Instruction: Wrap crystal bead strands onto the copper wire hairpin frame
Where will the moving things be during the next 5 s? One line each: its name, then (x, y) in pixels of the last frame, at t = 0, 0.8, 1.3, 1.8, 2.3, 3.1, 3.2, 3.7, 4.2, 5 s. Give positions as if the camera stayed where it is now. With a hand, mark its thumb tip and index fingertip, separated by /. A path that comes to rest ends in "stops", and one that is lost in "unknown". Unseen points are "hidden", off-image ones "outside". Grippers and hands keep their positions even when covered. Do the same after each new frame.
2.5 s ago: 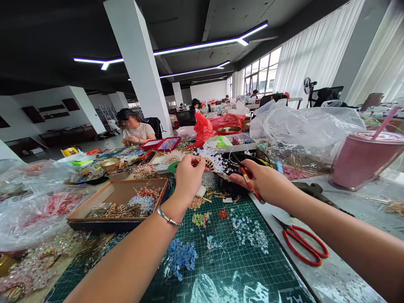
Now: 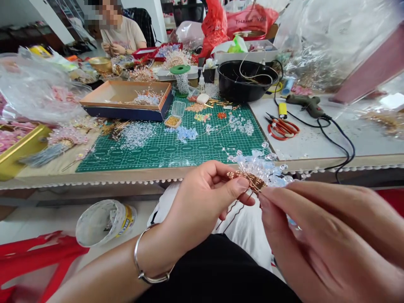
left hand: (249, 179)/(239, 181) (248, 176)/(238, 180) (246, 178)/(236, 183) (245, 178)/(234, 183) (247, 179)/(236, 185) (248, 182)/(239, 187) (249, 183)/(239, 188) (250, 184)/(240, 190) (249, 182)/(241, 189) (252, 183)/(245, 189)
right hand: (273, 212)/(265, 201) (267, 198)/(272, 199) (260, 201)/(264, 199) (257, 198)/(261, 196) (257, 197)/(255, 195) (265, 198)/(255, 194) (266, 199)/(258, 200) (267, 195)/(263, 205) (263, 199)/(267, 214) (261, 196)/(260, 189)

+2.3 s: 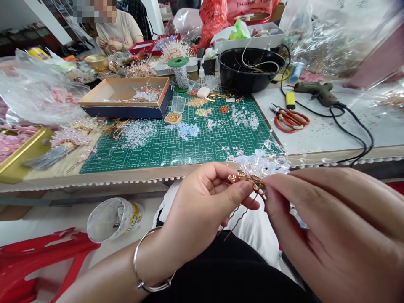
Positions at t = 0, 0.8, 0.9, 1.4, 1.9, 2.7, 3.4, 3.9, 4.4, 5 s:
copper hairpin with crystal beads: (259, 175) (261, 180) (261, 180) (262, 180) (262, 178) (263, 178) (270, 179) (271, 181) (265, 185) (273, 196)
left hand: (255, 181)/(242, 187) (256, 184)/(245, 190) (257, 185)/(245, 190) (258, 186)/(247, 193) (258, 185)/(248, 192) (261, 186)/(253, 193) (250, 200)/(261, 193) (247, 206)/(264, 202) (251, 200)/(249, 195) (262, 199)/(253, 199)
right hand: (267, 201)/(265, 198) (277, 203)/(265, 198) (278, 204)/(268, 204) (279, 200)/(274, 211) (274, 204)/(280, 222) (272, 200)/(270, 192) (278, 198)/(277, 195) (279, 213)/(279, 200) (282, 214)/(271, 202) (296, 209)/(279, 203)

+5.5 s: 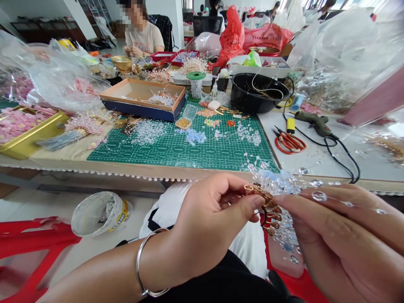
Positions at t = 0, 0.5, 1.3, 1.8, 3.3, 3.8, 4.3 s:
copper hairpin with crystal beads: (274, 200) (275, 201) (270, 198) (267, 198) (257, 191) (252, 181) (257, 193)
left hand: (265, 199)/(256, 199) (268, 200)/(258, 200) (265, 197)/(256, 198) (261, 196)/(252, 196) (244, 176)/(238, 181) (244, 174)/(235, 178) (240, 178)/(232, 183)
right hand: (291, 221)/(275, 202) (280, 229)/(271, 212) (281, 206)/(276, 200) (276, 204)/(270, 199) (260, 248)/(257, 253) (268, 214)/(265, 206) unknown

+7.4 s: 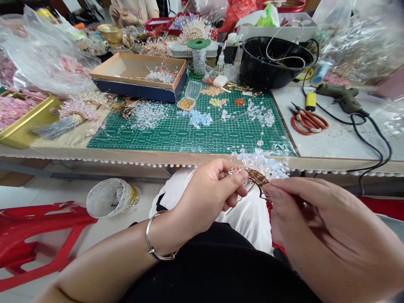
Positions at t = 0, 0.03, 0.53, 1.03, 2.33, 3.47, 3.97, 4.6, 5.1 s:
left hand: (249, 171)/(240, 178) (250, 172)/(240, 178) (252, 172)/(241, 182) (251, 172)/(242, 183) (251, 176)/(240, 190) (255, 177)/(241, 191) (257, 177)/(242, 193) (255, 178)/(243, 194) (250, 176)/(244, 183)
right hand: (271, 197)/(267, 193) (271, 196)/(268, 191) (275, 198)/(278, 197) (268, 195)/(277, 201) unknown

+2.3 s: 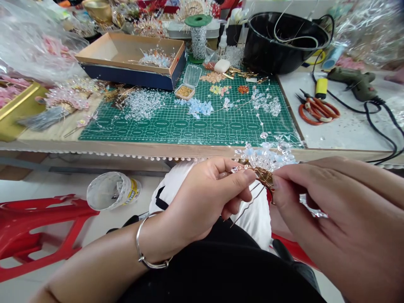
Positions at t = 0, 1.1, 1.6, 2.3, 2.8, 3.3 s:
copper hairpin with crystal beads: (264, 168) (268, 168) (268, 168) (269, 168) (266, 162) (271, 157)
left hand: (260, 169)/(246, 185) (266, 171)/(247, 186) (269, 171)/(249, 189) (266, 172)/(250, 190) (260, 170)/(252, 178) (259, 164)/(256, 173)

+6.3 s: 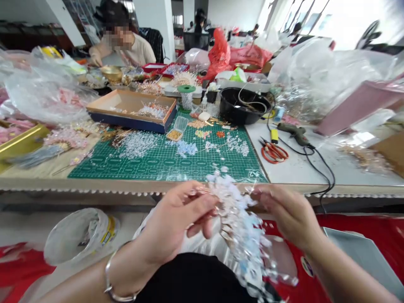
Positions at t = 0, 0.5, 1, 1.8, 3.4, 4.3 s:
copper hairpin with crystal beads: (239, 223) (230, 104) (241, 85) (243, 92) (246, 50) (190, 194)
red-handled pliers: (273, 151) hidden hidden (258, 96) hidden (283, 144)
left hand: (216, 192)/(207, 204) (217, 112)/(218, 111) (229, 83)/(228, 88) (238, 84)/(235, 91) (237, 40)/(234, 53) (183, 181)/(177, 190)

